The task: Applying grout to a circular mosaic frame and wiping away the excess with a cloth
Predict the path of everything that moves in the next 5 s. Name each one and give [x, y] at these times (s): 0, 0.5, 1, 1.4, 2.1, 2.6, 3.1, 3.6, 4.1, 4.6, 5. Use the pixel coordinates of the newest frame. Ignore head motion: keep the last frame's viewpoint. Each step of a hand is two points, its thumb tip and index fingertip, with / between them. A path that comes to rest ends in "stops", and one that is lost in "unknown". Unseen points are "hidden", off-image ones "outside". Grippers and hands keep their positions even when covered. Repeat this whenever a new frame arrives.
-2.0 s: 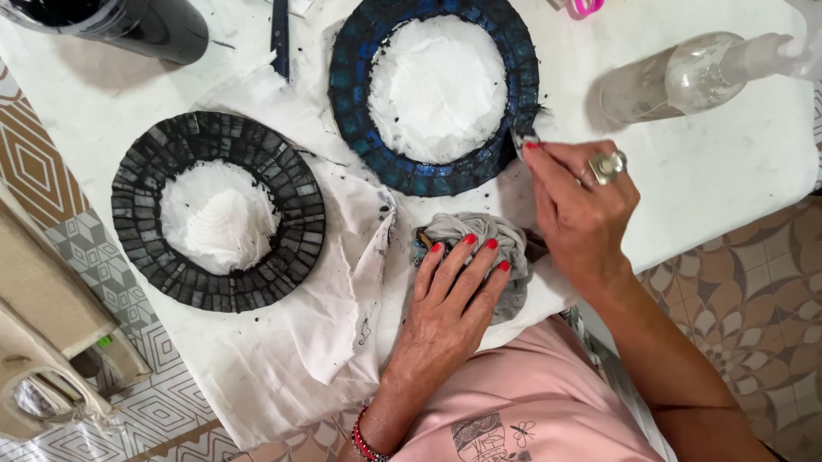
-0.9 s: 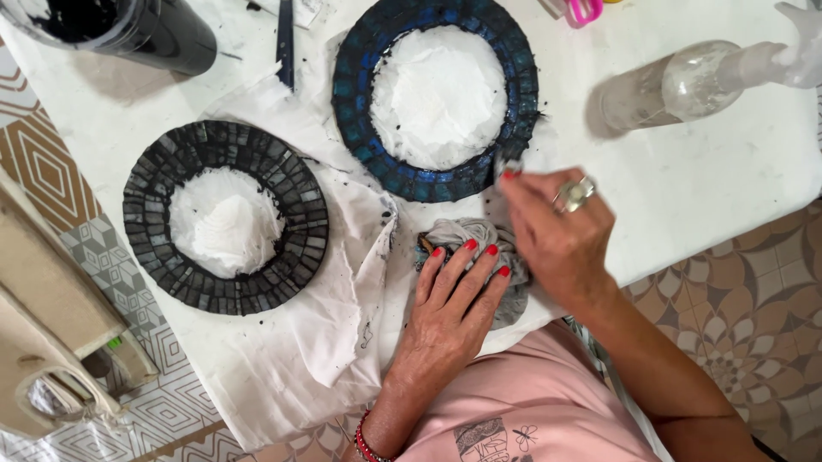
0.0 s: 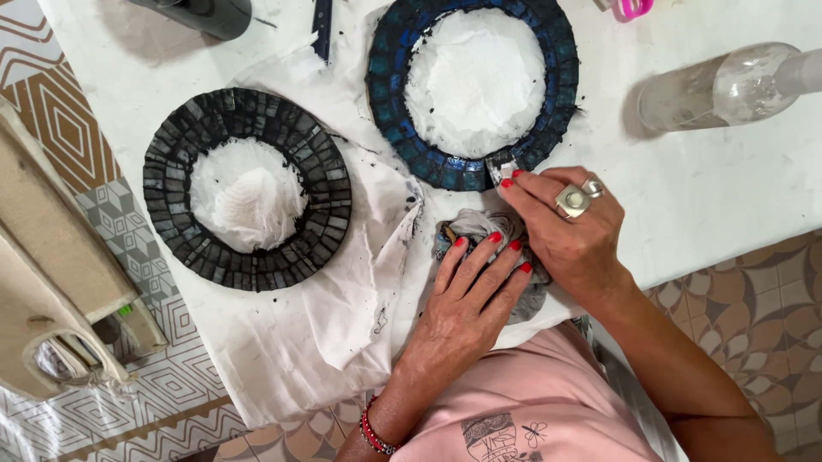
small flat paintbrush: [506, 172] [503, 173] [499, 174] [504, 179] [510, 190] [508, 186] [489, 191] [474, 198] [454, 185] [439, 176] [444, 175]
right hand: [517, 179]/[503, 183] [512, 184]/[502, 186] [507, 188]/[496, 185] [518, 193]/[504, 190] [516, 213]/[511, 208] [516, 202]/[508, 202] [506, 218]/[493, 209] [494, 222]/[483, 212] [477, 195]/[464, 195] [455, 189]/[449, 186] [465, 181]/[454, 184]

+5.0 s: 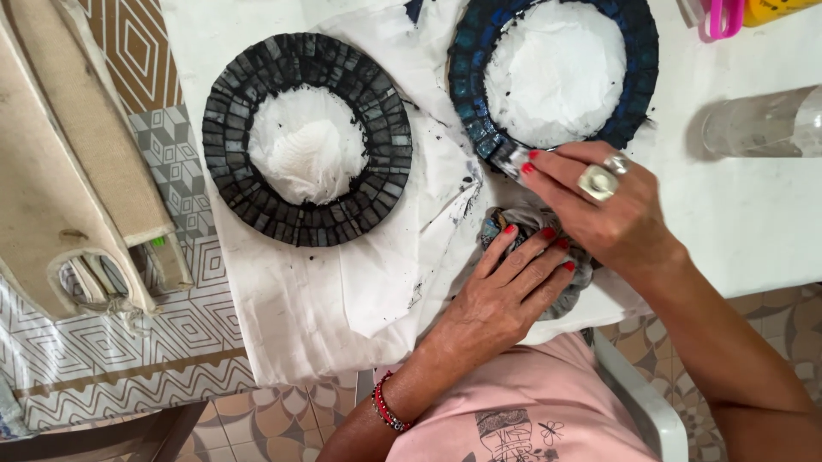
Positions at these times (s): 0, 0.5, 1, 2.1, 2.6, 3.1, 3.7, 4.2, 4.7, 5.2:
small flat paintbrush: [518, 158] [542, 170] [558, 179] [532, 119] [539, 113] [482, 108] [479, 91] [482, 130] [471, 75] outside
left hand: [542, 284]/[567, 269] [543, 280]/[566, 271] [542, 282]/[568, 272] [501, 235]/[474, 197] [460, 188]/[467, 146] [445, 185]/[444, 156] [436, 191]/[441, 156] stops
right hand: [536, 167]/[527, 168] [558, 183]/[552, 179] [578, 193]/[564, 188] [551, 126]/[533, 127] [561, 120]/[544, 120] [495, 110]/[490, 114] [491, 96]/[486, 90] [500, 132]/[493, 119] [487, 97]/[477, 94] outside

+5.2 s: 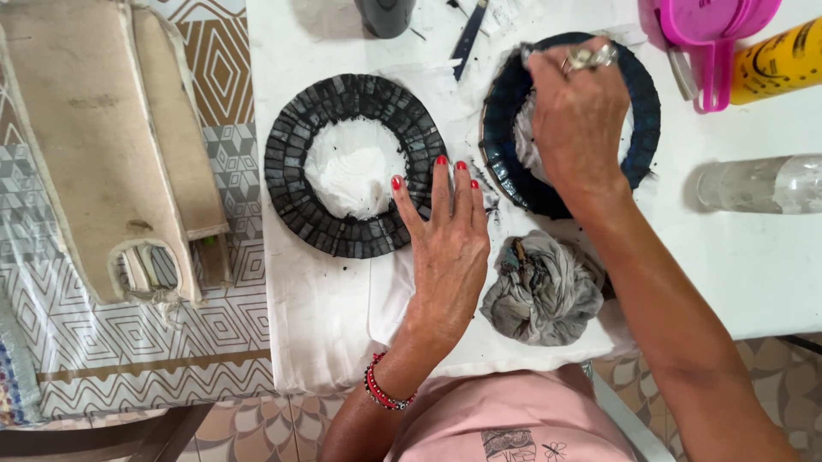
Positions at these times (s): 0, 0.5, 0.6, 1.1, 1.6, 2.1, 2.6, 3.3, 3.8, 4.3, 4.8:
small flat paintbrush: [529, 55] [539, 60] [531, 47] [546, 78] [524, 56] [553, 39] [549, 63] [556, 53] [537, 52] [533, 55] [591, 30]
left hand: [465, 216]/[472, 185] [471, 215]/[473, 185] [470, 218]/[473, 186] [468, 212]/[472, 185] [656, 325]/[647, 333] [636, 317]/[624, 330] [629, 315]/[617, 331] stops
right hand: [532, 57]/[536, 57] [557, 62]/[549, 53] [562, 43]/[539, 47] [560, 86]/[558, 77] [560, 56]/[536, 50] [579, 40]/[564, 34] [567, 66]/[555, 64] [573, 55]/[565, 54] [536, 47]/[542, 40] [536, 51]/[540, 40] [607, 30]/[628, 11]

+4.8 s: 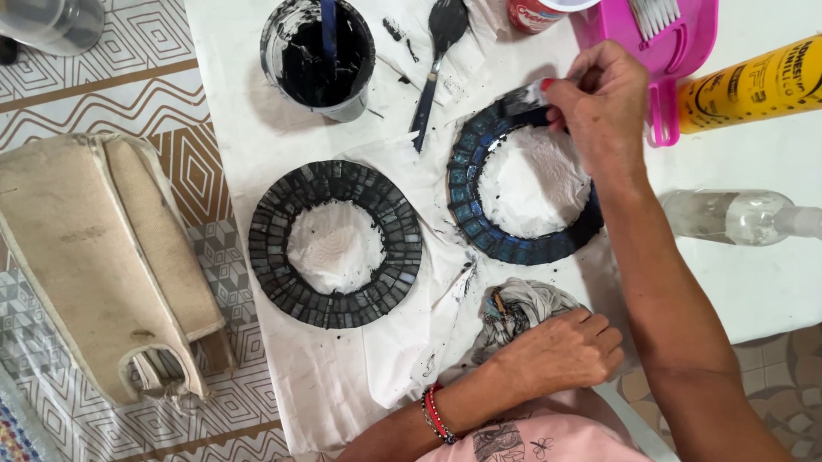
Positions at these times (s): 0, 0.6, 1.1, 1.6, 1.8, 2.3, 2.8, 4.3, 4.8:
small flat paintbrush: [536, 92] [576, 94] [605, 98] [599, 125] [624, 143] [620, 146] [595, 114] [611, 233] [630, 252]
left hand: [606, 349]/[599, 360] [604, 349]/[600, 359] [577, 366]/[576, 343] [545, 346]/[567, 329] [546, 345]/[568, 329] [546, 339]/[571, 325] [547, 337]/[572, 326] [542, 335]/[566, 324] [550, 337]/[568, 326]
right hand: [551, 89]/[566, 75] [594, 91]/[604, 87] [615, 96]/[613, 99] [597, 128]/[605, 135] [638, 144]/[627, 156] [629, 152]/[628, 155] [599, 118]/[602, 120] [606, 251]/[616, 247] [632, 260]/[636, 263]

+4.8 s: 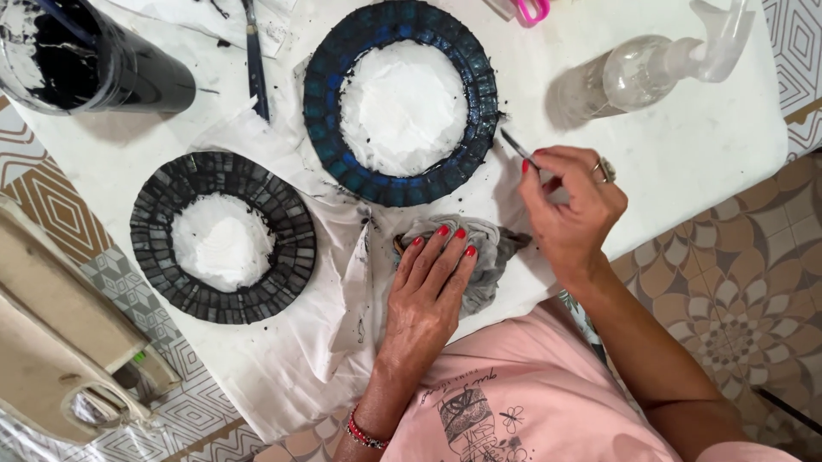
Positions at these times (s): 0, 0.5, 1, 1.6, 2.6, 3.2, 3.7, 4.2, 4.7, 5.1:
small flat paintbrush: [524, 154] [501, 175] [487, 197] [516, 184] [490, 157] [474, 171] [485, 147] [485, 152] [495, 135] [497, 127]
right hand: [529, 162]/[532, 164] [496, 185]/[504, 179] [478, 210]/[489, 196] [513, 196]/[515, 189] [503, 170]/[492, 172] [485, 185]/[474, 189] [495, 158]/[486, 165] [496, 163]/[486, 168] [504, 149]/[496, 154] [511, 140]/[501, 144]

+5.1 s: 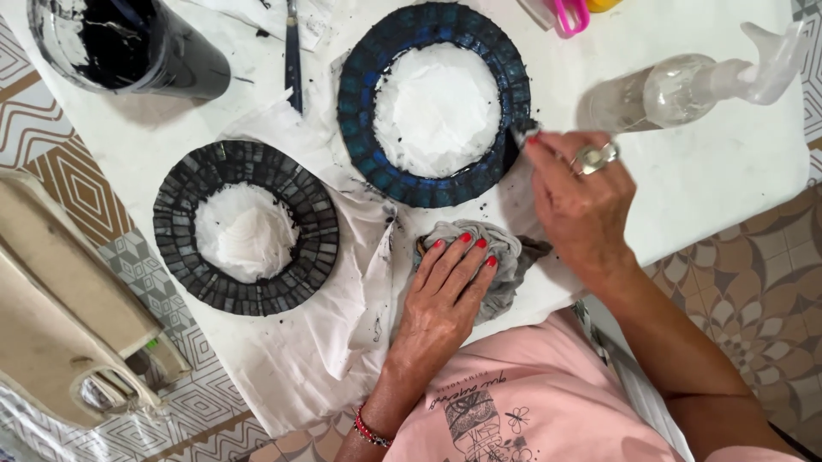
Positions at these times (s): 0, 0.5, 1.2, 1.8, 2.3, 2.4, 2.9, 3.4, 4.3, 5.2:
small flat paintbrush: [528, 133] [460, 195] [460, 213] [460, 223] [405, 220] [407, 215] [427, 214] [458, 211] [449, 213] [396, 181]
left hand: [479, 278]/[495, 263] [474, 278]/[488, 264] [471, 279]/[486, 265] [469, 289]/[483, 279] [466, 302]/[474, 307] [466, 302]/[475, 305] [467, 297]/[478, 297] [464, 298]/[481, 286] [464, 297]/[482, 287] [450, 308]/[473, 294]
right hand: [541, 147]/[530, 150] [471, 207]/[461, 207] [469, 225]/[467, 228] [464, 231]/[466, 225] [410, 232]/[410, 235] [413, 225]/[411, 229] [431, 222]/[430, 225] [465, 218]/[465, 220] [454, 223]/[454, 223] [394, 183]/[388, 171]

